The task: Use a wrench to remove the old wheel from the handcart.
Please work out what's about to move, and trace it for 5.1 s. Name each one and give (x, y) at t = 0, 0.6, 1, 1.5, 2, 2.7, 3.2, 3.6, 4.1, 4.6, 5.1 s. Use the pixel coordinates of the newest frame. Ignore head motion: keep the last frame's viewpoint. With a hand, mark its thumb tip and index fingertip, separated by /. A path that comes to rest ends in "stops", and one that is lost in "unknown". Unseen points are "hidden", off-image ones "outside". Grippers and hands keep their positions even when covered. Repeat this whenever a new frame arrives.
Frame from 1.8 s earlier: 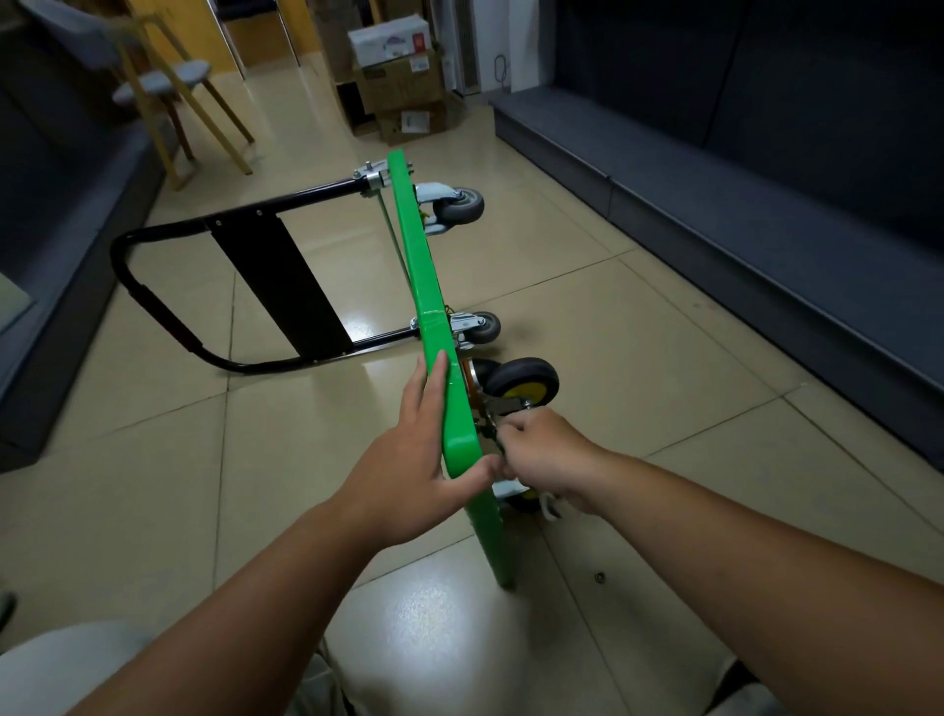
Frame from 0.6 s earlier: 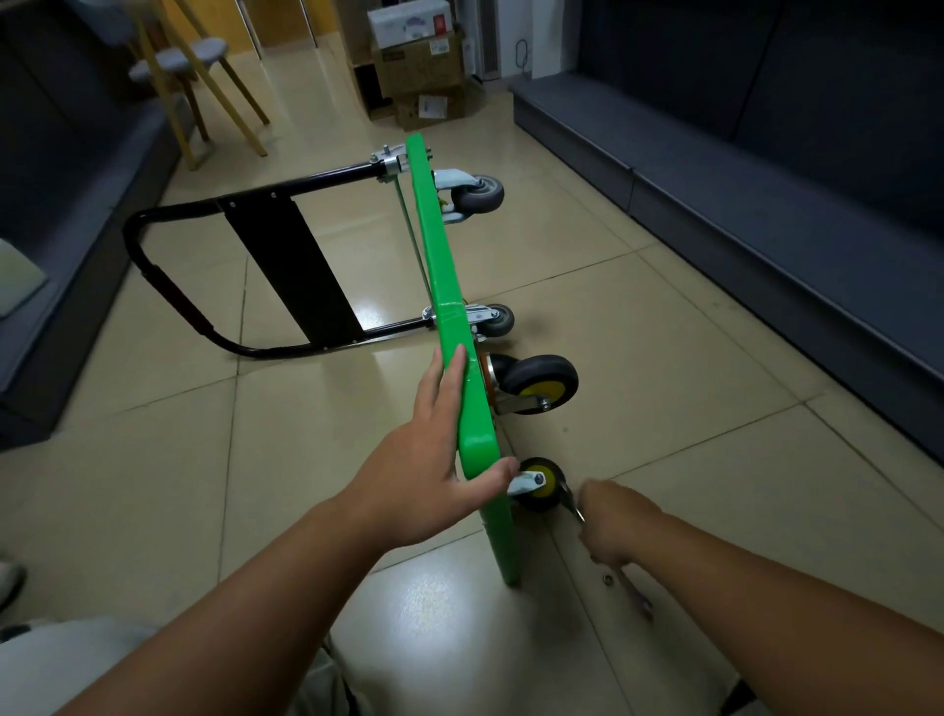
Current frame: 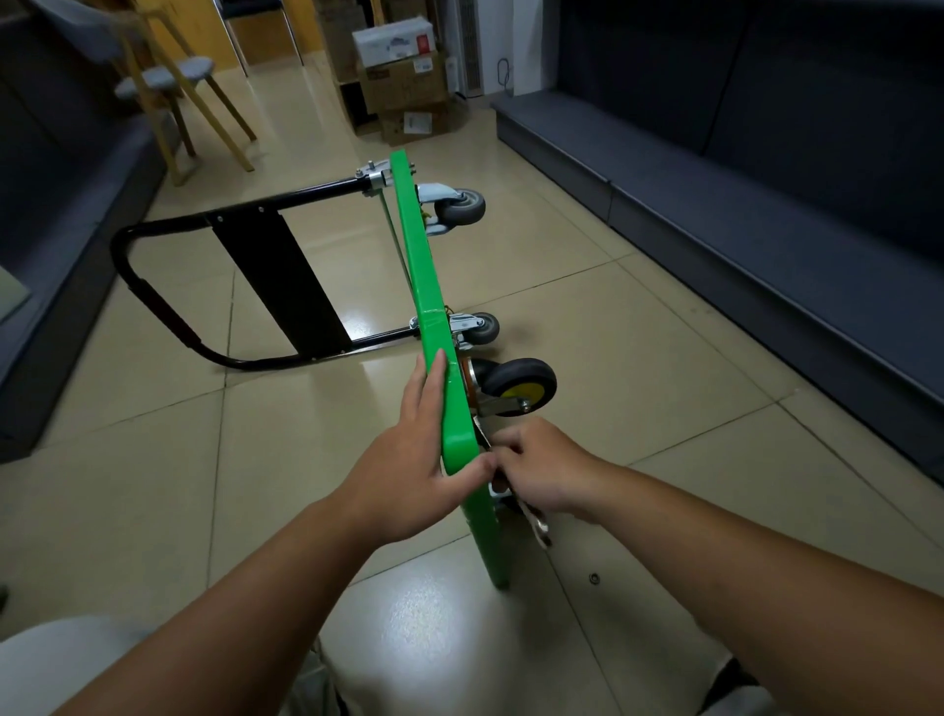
silver open-end wrench: (513, 492) (495, 452) (575, 539) (508, 471) (500, 462) (518, 459) (505, 499) (503, 463) (524, 463) (503, 509) (504, 476)
right hand: (492, 448)/(482, 475) (480, 452)/(464, 444) (549, 526)/(553, 524) (494, 443)/(472, 459) (486, 454)/(464, 451) (500, 430)/(489, 441) (488, 467)/(471, 453) (494, 468)/(476, 455) (501, 441)/(497, 449) (483, 466)/(466, 452) (476, 472)/(470, 451)

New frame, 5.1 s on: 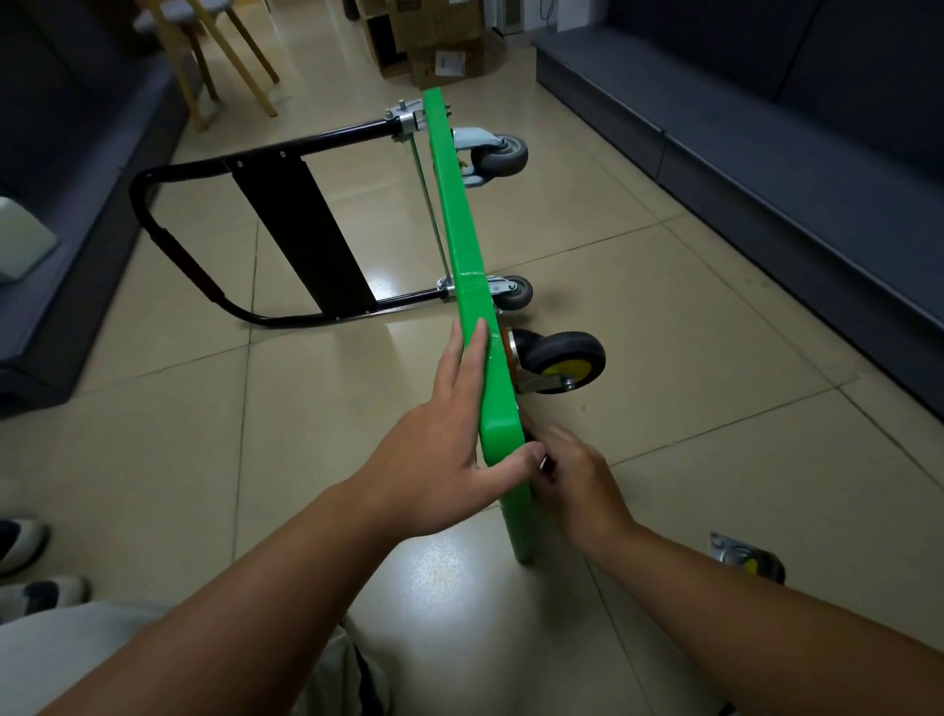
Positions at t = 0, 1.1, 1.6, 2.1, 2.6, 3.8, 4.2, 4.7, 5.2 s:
silver open-end wrench: (544, 461) (545, 493) (537, 437) (590, 476) (559, 483) (562, 464) (555, 493) (557, 433) (569, 454)
right hand: (513, 455)/(507, 431) (524, 442)/(505, 435) (523, 433)/(508, 424) (576, 465)/(571, 467) (534, 438)/(513, 446) (540, 418)/(531, 448) (532, 445)/(508, 433) (562, 448)/(552, 433) (549, 427)/(532, 437)

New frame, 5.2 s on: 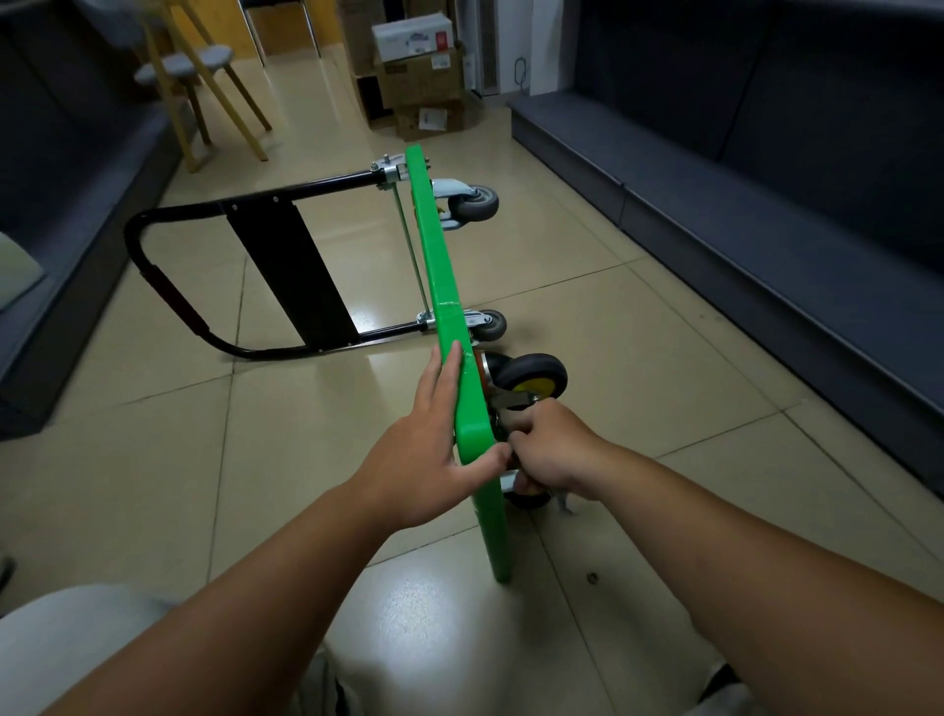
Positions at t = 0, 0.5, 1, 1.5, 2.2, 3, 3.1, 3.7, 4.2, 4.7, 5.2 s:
silver open-end wrench: (531, 462) (527, 497) (520, 445) (523, 459) (520, 446) (532, 470) (538, 472) (519, 444) (574, 530) (494, 500) (498, 442)
left hand: (514, 456)/(462, 337) (508, 452)/(461, 339) (508, 453)/(460, 337) (508, 454)/(455, 337) (508, 453)/(457, 340) (507, 450)/(453, 340) (508, 450)/(454, 340) (511, 454)/(458, 340) (503, 456)/(457, 336) (476, 457)/(436, 337) (487, 457)/(443, 339)
right hand: (513, 438)/(499, 448) (497, 444)/(478, 442) (515, 453)/(503, 437) (501, 426)/(491, 447) (505, 452)/(483, 420) (507, 433)/(482, 444) (507, 438)/(480, 440) (497, 454)/(481, 419) (547, 506)/(549, 508) (471, 451)/(454, 450) (492, 447)/(477, 421)

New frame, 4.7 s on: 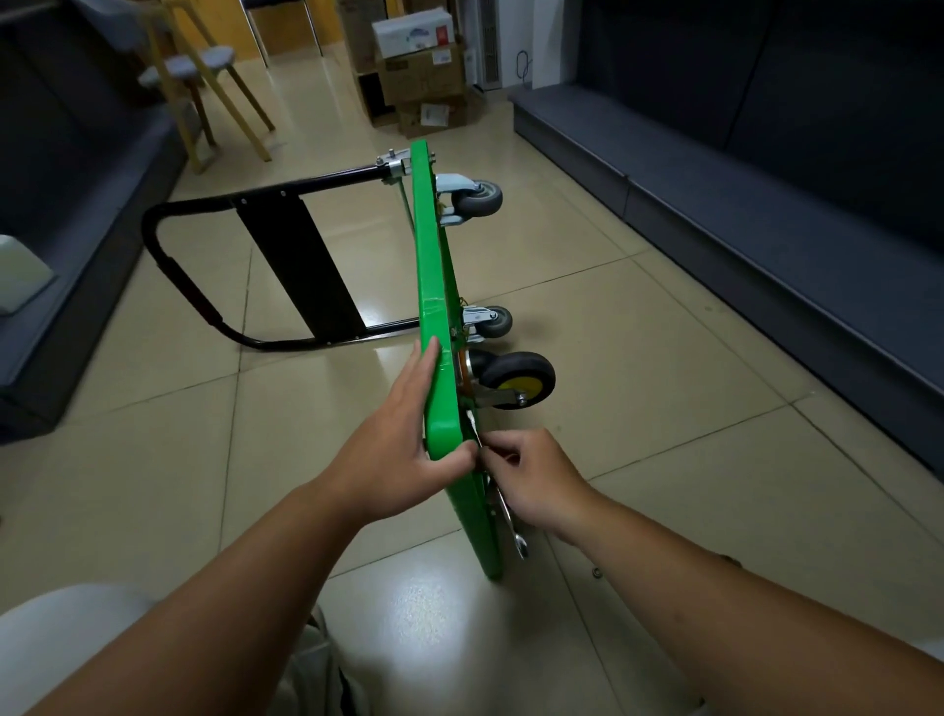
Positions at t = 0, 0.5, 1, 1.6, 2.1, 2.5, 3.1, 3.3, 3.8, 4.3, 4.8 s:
silver open-end wrench: (499, 495) (502, 436) (550, 484) (506, 493) (503, 439) (582, 519) (507, 488) (503, 441) (577, 540) (515, 463) (515, 469)
right hand: (474, 445)/(457, 444) (496, 441)/(481, 416) (531, 463)/(529, 475) (484, 446)/(468, 433) (497, 448)/(483, 430) (556, 496)/(559, 498) (487, 448)/(473, 435) (493, 448)/(480, 426) (565, 543)/(573, 533) (499, 424)/(486, 441) (495, 445)/(487, 429)

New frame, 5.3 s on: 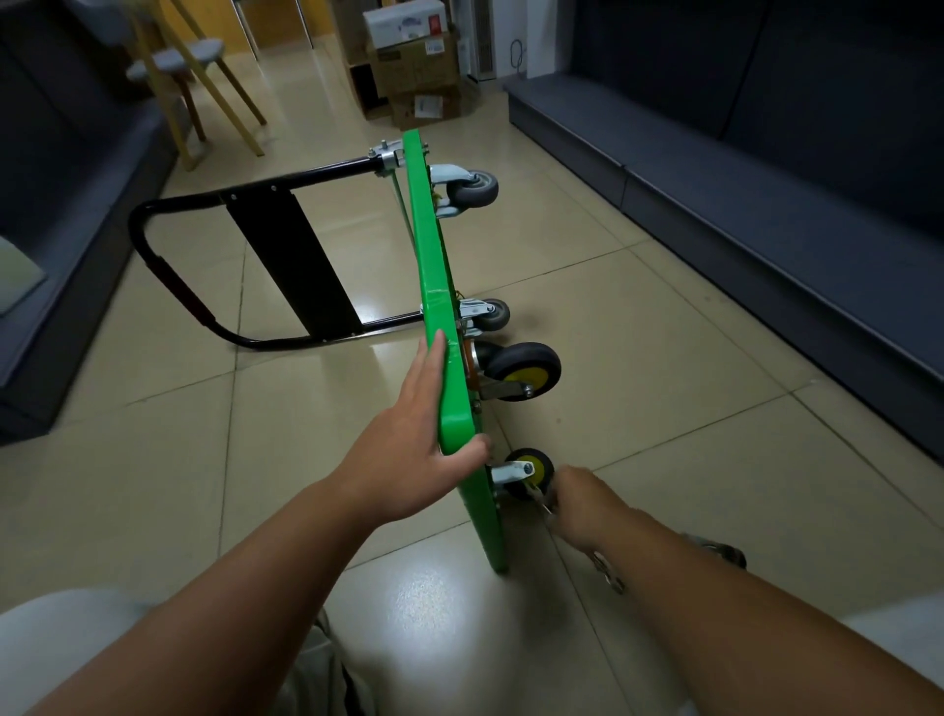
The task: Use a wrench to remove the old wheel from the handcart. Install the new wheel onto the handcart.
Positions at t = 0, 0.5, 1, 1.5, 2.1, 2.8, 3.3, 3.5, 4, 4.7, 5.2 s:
green handcart with black handle: (438, 306) (439, 306) (441, 304) (438, 307) (437, 323) (444, 406) stops
silver open-end wrench: (575, 536) (515, 443) (509, 474) (506, 440) (722, 585) (633, 631) (602, 623) (598, 631) stops
small metal nut: hidden hidden hidden hidden (665, 595) (665, 595) (665, 595) (665, 595) (678, 612) (618, 538) (621, 540)
left hand: (490, 444)/(444, 326) (491, 444)/(443, 326) (488, 443)/(444, 325) (485, 442)/(443, 327) (475, 438)/(439, 331) (612, 505)/(611, 490) (601, 599)/(600, 589) (595, 606)/(594, 595) (595, 599)/(596, 582) (564, 545)/(567, 526) (567, 538)/(568, 519)
right hand: (548, 517)/(544, 503) (499, 410)/(490, 426) (484, 430)/(471, 434) (507, 445)/(492, 434) (708, 575)/(723, 580) (642, 612)/(649, 621) (597, 626)/(605, 622) (601, 639)/(609, 636) (664, 624)/(681, 621) (618, 557)/(611, 541) (607, 548)/(617, 538)

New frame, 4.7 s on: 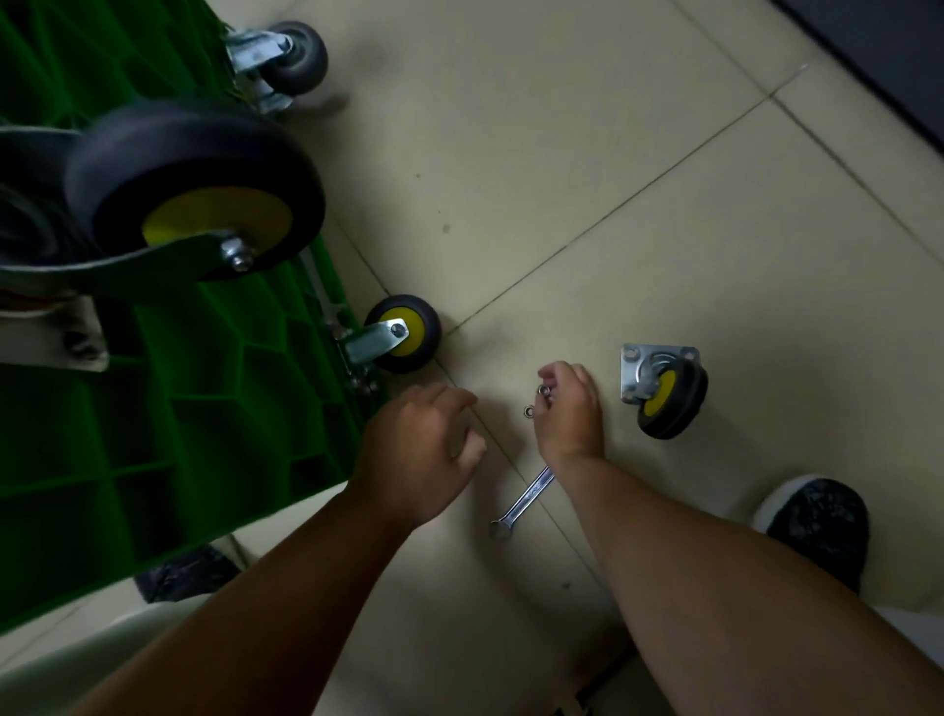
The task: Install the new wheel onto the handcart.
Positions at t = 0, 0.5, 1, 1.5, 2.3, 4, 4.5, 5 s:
green handcart with black handle: (133, 251) (133, 251) (133, 251) (22, 39) (77, 92) (366, 84) (336, 111) (337, 113)
right hand: (549, 398)/(540, 380) (536, 390)/(547, 374) (347, 147)/(353, 121) outside outside (404, 248)/(468, 196) (600, 574)/(605, 590) (520, 471)/(520, 475)

